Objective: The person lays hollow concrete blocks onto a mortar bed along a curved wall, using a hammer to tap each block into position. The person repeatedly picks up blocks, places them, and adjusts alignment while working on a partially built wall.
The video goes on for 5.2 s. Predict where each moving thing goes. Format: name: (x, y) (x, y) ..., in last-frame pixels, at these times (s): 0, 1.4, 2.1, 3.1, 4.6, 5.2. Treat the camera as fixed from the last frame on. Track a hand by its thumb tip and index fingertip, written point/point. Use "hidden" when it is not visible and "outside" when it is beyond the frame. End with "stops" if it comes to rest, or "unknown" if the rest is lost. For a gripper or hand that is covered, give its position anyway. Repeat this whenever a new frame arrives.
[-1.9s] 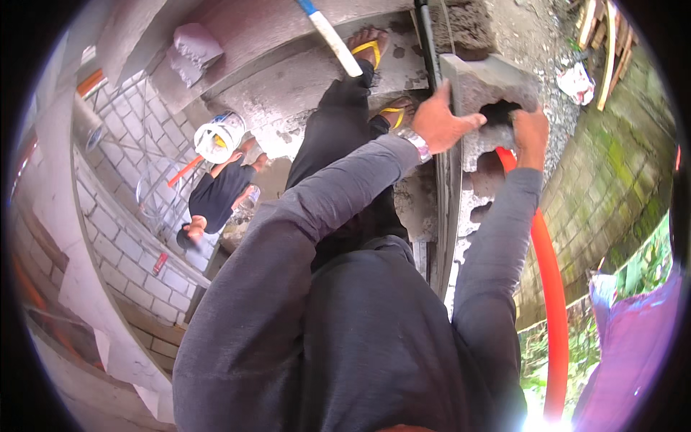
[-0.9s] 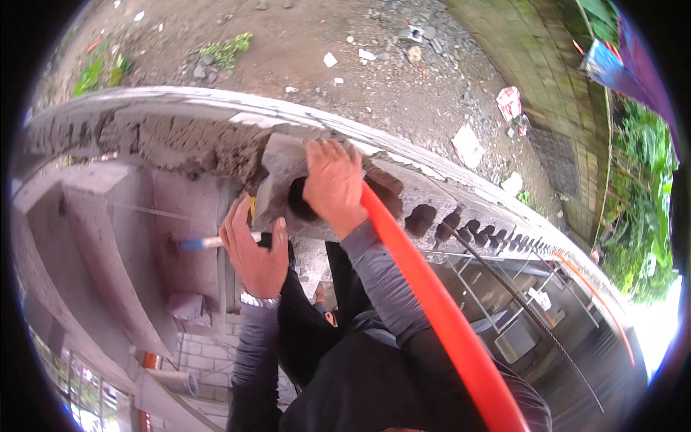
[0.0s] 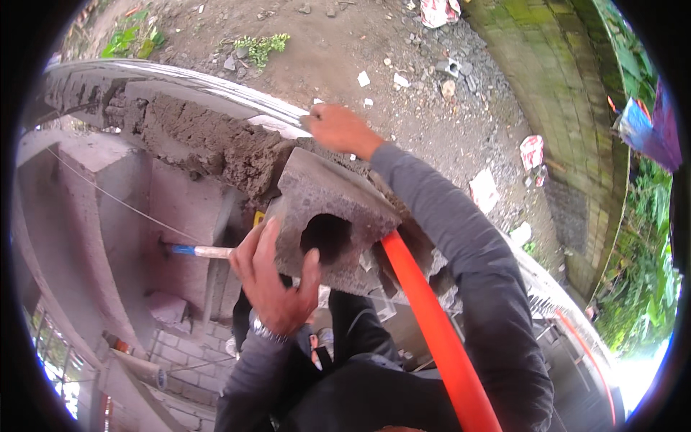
left hand: (308, 255)/(269, 221) (279, 297)/(245, 278) (317, 265)/(301, 246) (326, 276)/(310, 250) (328, 255)/(330, 234) (335, 258)/(313, 231)
right hand: (305, 122)/(316, 123) (368, 199)/(362, 179) (343, 225)/(355, 193) (344, 222)/(358, 199) unknown

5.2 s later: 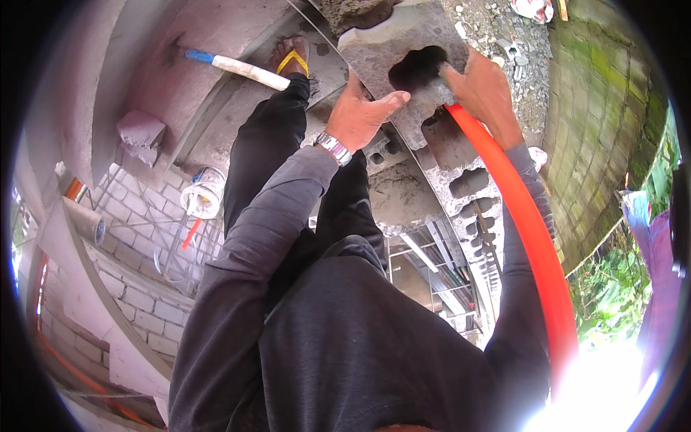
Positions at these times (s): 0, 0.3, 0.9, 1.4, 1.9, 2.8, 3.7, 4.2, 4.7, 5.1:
left hand: (405, 100)/(380, 73) (407, 103)/(377, 64) (410, 101)/(375, 59) (410, 102)/(378, 58) (408, 97)/(369, 62) (407, 98)/(380, 68) (244, 111)/(258, 88) (229, 217)/(224, 202) outside outside
right hand: (444, 65)/(461, 55) (444, 66)/(461, 55) (445, 65)/(460, 55) (445, 66)/(460, 53) (439, 63)/(461, 52) (439, 65)/(458, 49) (523, 159)/(526, 157) (485, 178)/(487, 173) (473, 199)/(475, 194) (441, 205)/(441, 199)

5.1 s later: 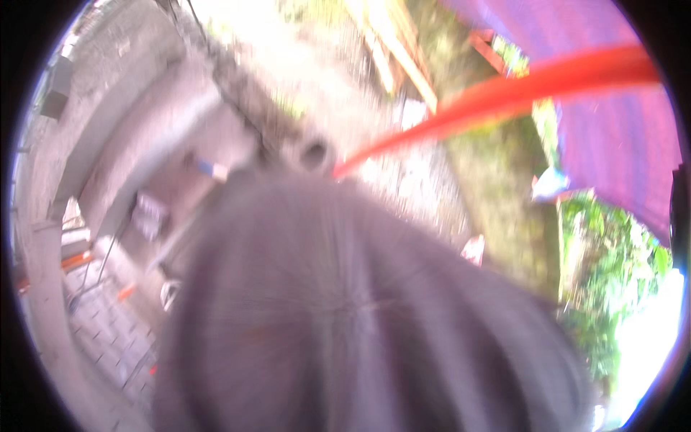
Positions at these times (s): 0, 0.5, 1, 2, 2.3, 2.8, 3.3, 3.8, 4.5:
left hand: (507, 354)/(525, 337) (423, 252)/(421, 242) (181, 239)/(194, 230) (219, 350)/(222, 346) (297, 364)/(299, 355) (171, 332)/(177, 326) (251, 270)/(251, 258) (340, 310)/(331, 309) (253, 222)/(250, 222)
right hand: (360, 266)/(361, 266) (359, 276)/(361, 276) (299, 238)/(306, 239) (299, 213)/(300, 212) (272, 195)/(275, 195) (189, 194)/(181, 229) (250, 282)/(269, 272) (347, 346)/(350, 339) (244, 385)/(245, 380)

